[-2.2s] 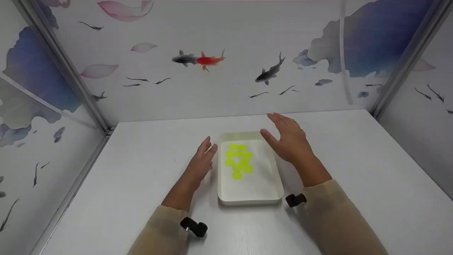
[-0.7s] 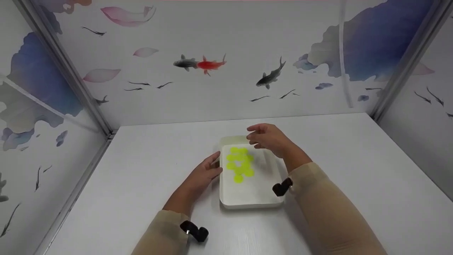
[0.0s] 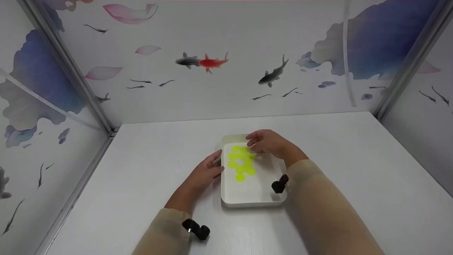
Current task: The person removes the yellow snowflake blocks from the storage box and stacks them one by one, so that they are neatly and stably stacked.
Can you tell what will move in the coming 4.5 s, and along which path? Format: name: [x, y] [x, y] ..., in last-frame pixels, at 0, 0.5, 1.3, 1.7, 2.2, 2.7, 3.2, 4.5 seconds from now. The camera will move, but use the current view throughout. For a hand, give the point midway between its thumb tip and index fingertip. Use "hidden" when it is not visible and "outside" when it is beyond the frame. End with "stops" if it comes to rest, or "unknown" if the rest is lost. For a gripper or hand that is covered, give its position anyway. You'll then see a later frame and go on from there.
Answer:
yellow snowflake block: [251, 157] [251, 157] [252, 153] [250, 145] [249, 137] [256, 134] [273, 131] [295, 144]
right hand: [251, 145] [253, 152] [255, 155] [251, 146] [252, 135] [259, 131] [275, 128] [299, 141]

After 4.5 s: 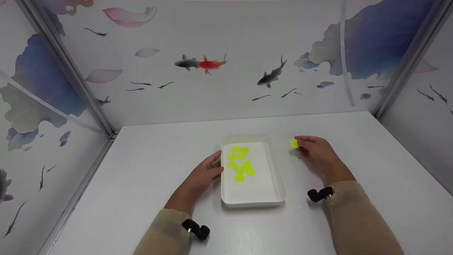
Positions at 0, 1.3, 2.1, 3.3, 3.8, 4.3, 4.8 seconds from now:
right hand: [298, 141] [301, 147] [292, 139] [277, 141] [267, 136] [252, 133] [249, 138]

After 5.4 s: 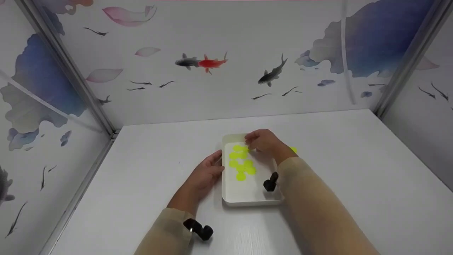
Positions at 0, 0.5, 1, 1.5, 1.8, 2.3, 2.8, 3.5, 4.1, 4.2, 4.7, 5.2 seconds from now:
yellow snowflake block: [245, 149] [246, 149] [248, 148] [247, 147] [246, 145] [242, 137] [249, 136] [277, 136] [290, 139] [292, 140] [295, 144] [293, 148]
right hand: [250, 144] [251, 149] [251, 148] [252, 145] [250, 141] [246, 135] [254, 133] [282, 133] [295, 136] [296, 137] [300, 143] [299, 146]

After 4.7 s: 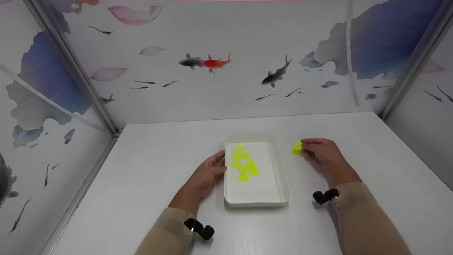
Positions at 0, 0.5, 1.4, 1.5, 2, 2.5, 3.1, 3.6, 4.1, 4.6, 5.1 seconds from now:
right hand: [303, 144] [303, 147] [303, 149] [303, 149] [302, 145] [295, 140] [274, 139] [256, 140] [248, 143] [250, 152] [253, 160]

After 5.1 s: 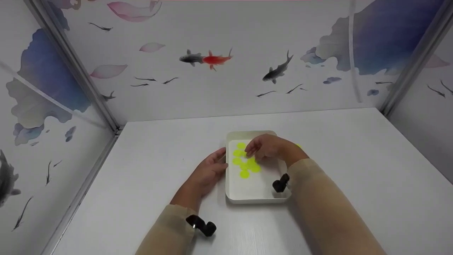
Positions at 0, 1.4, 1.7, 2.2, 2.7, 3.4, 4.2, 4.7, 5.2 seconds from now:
yellow snowflake block: [252, 161] [253, 156] [252, 155] [252, 145] [267, 136] [294, 136] [298, 143] stops
right hand: [255, 157] [255, 154] [255, 151] [255, 139] [272, 131] [299, 131] [304, 139] stops

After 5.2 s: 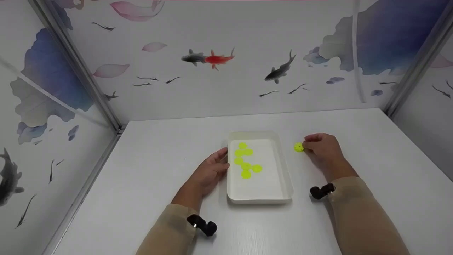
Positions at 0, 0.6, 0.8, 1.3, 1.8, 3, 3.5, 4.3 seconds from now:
right hand: [306, 143] [306, 138] [302, 133] [285, 133] [270, 137] [256, 160] [259, 166] [260, 166]

